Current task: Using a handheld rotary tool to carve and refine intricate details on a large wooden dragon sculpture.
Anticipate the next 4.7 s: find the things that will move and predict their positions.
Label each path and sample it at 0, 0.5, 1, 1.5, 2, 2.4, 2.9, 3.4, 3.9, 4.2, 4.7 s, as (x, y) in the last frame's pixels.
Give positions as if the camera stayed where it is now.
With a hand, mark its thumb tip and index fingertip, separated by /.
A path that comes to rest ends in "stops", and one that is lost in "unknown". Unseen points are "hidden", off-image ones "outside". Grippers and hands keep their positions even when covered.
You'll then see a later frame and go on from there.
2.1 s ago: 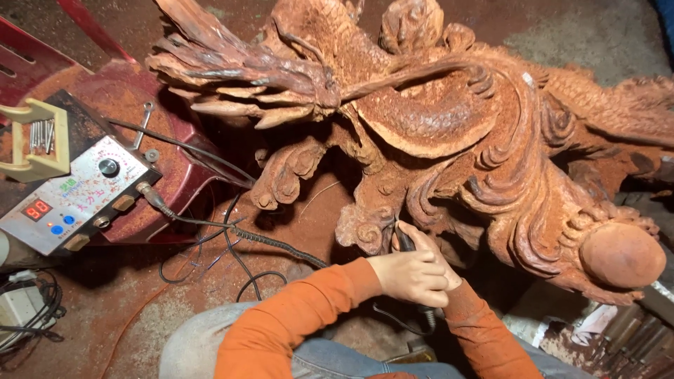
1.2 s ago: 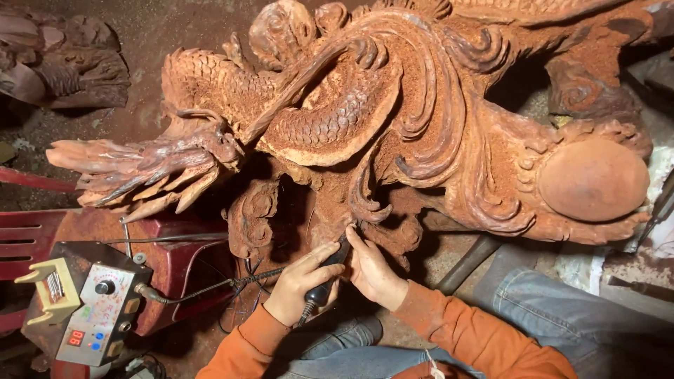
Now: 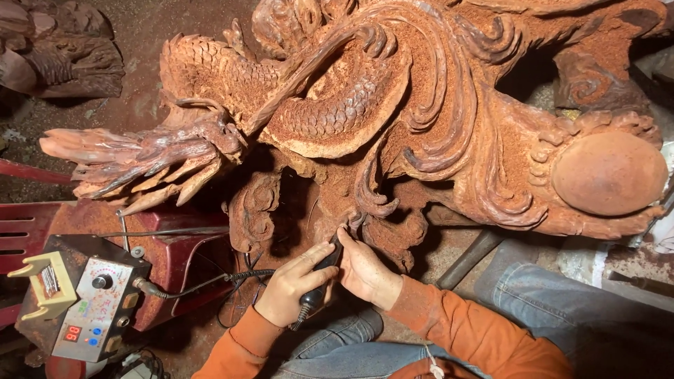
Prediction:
black handheld rotary carving tool: (324, 272) (320, 273) (317, 268) (341, 288) (350, 282) (355, 278) (361, 310) (345, 319) (322, 341) (319, 349) (319, 334)
left hand: (330, 285)/(335, 270) (325, 282)/(330, 269) (309, 289)/(317, 277) (348, 309)/(347, 302) (356, 295)/(354, 291) (357, 294)/(361, 289) (367, 333)/(365, 329) (352, 372)/(352, 360) (297, 332)/(296, 309) (301, 334)/(298, 335) (311, 320)/(323, 324)
right hand: (341, 230)/(327, 241) (340, 232)/(327, 239) (339, 235)/(324, 243) (340, 247)/(346, 269) (340, 241)/(351, 264) (349, 240)/(353, 256) (357, 262)/(352, 276) (349, 278)/(349, 300) (316, 300)/(320, 317) (314, 310)/(322, 328) (328, 297)/(327, 311)

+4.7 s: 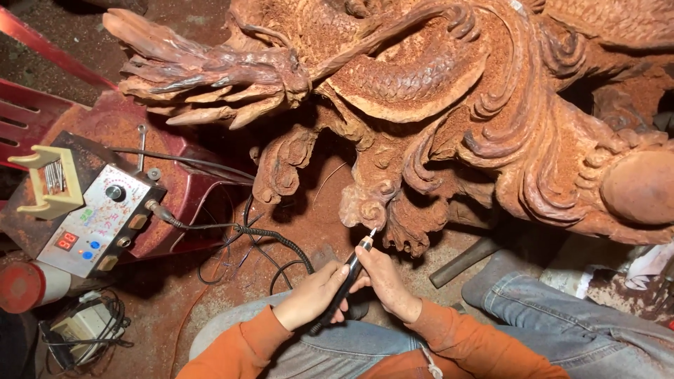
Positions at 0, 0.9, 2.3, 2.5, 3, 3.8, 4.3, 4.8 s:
black handheld rotary carving tool: (343, 284) (361, 275) (352, 271) (354, 270) (353, 268) (351, 264) (344, 259) (342, 270)
left hand: (342, 267)/(347, 276) (367, 273)/(365, 239) (357, 267)/(357, 236) (360, 264)/(363, 233) (357, 263)/(360, 232) (356, 259)/(359, 230) (350, 256)/(357, 228) (346, 262)/(346, 231)
right hand: (359, 251)/(353, 265) (371, 244)/(366, 261) (361, 240)/(354, 258) (368, 239)/(358, 255) (366, 236)/(357, 254) (365, 234)/(354, 253) (362, 232)/(348, 246) (351, 234)/(343, 253)

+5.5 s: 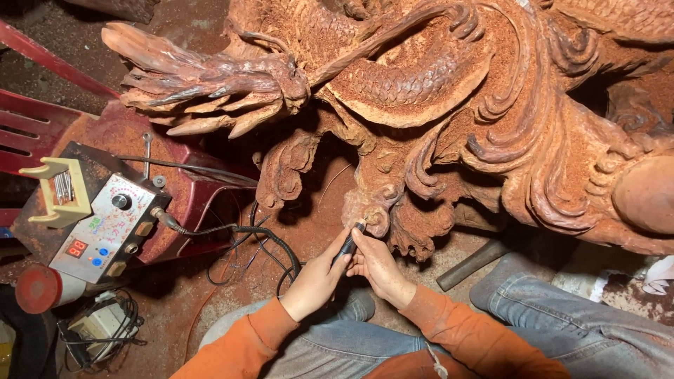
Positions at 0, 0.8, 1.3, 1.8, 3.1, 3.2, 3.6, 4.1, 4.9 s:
black handheld rotary carving tool: (340, 256) (341, 246) (340, 245) (339, 245) (314, 211) (313, 211) (321, 214) (325, 210) (324, 204)
left hand: (346, 258)/(349, 225) (350, 250)/(357, 220) (349, 247)/(354, 220) (345, 252)/(352, 223) (318, 220)/(330, 199) (319, 221)/(330, 199) (321, 224)/(330, 201) (327, 217)/(336, 196) (326, 211)/(332, 189)
right hand: (356, 232)/(346, 247) (363, 222)/(351, 236) (360, 219)/(349, 234) (357, 222)/(346, 238) (332, 203)/(323, 205) (331, 203)/(322, 206) (332, 205)/(324, 210) (338, 199)/(330, 205) (335, 189)/(328, 194)

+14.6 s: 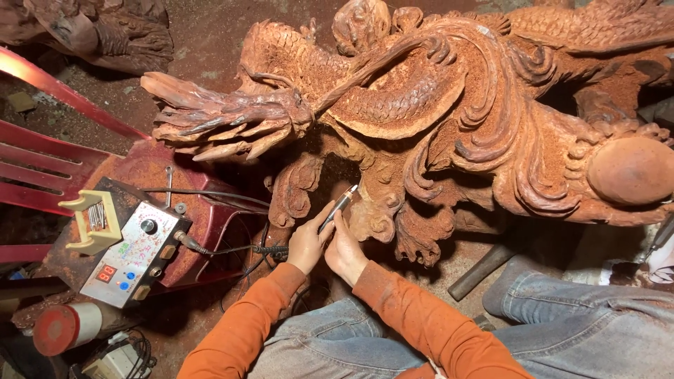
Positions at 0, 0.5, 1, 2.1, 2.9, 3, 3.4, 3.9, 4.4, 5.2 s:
black handheld rotary carving tool: (332, 214) (333, 218) (330, 219) (329, 207) (334, 224) (338, 230) (364, 255) (407, 233) stops
left hand: (335, 224)/(334, 203) (334, 228)/(339, 207) (331, 229)/(335, 211) (332, 215)/(337, 197) (336, 231)/(343, 212) (342, 236)/(350, 215) (371, 248)/(356, 215) (417, 239)/(380, 216) (416, 239)/(380, 219) (409, 235)/(374, 219)
right hand: (338, 205)/(337, 201) (342, 212)/(339, 209) (337, 214)/(341, 214) (339, 203)/(336, 202) (345, 216)/(335, 219) (349, 219)/(340, 226) (358, 225)/(357, 242) (389, 206)/(393, 227) (388, 208)/(394, 230) (382, 207)/(391, 229)

